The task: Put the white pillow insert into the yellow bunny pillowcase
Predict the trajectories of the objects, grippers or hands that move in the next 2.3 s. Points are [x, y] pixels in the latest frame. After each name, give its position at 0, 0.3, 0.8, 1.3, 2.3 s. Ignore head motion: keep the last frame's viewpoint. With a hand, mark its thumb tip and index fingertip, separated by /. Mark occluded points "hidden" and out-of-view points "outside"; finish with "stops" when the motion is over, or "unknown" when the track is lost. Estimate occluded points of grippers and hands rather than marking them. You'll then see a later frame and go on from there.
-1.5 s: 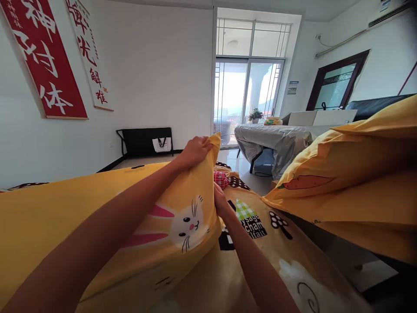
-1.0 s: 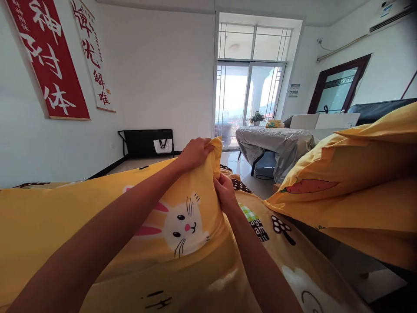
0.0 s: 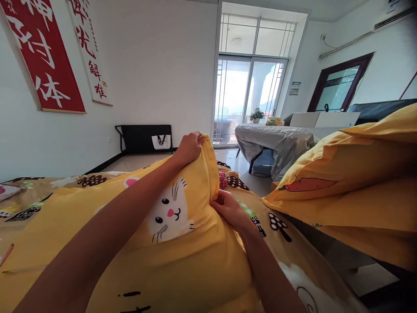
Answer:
yellow bunny pillowcase: [140, 248] [141, 246] [135, 239] [142, 235] [135, 226]
left hand: [202, 138]/[204, 143] [199, 141]/[199, 143] [207, 150]/[199, 154] [195, 140]/[190, 141] [173, 123]/[167, 126]
right hand: [207, 203]/[207, 200] [211, 196]/[217, 203] [206, 197]/[205, 199] [211, 212]/[210, 211] [225, 220]/[226, 219]

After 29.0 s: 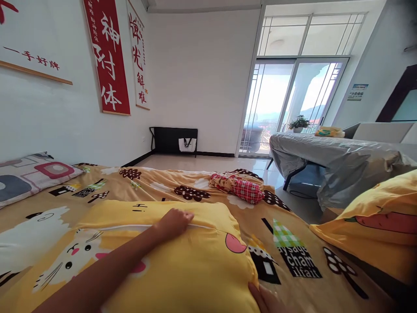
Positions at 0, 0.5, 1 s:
yellow bunny pillowcase: [153, 256] [145, 257] [150, 241]
left hand: [183, 221]/[191, 219] [187, 245]/[196, 236] [187, 264]/[189, 257]

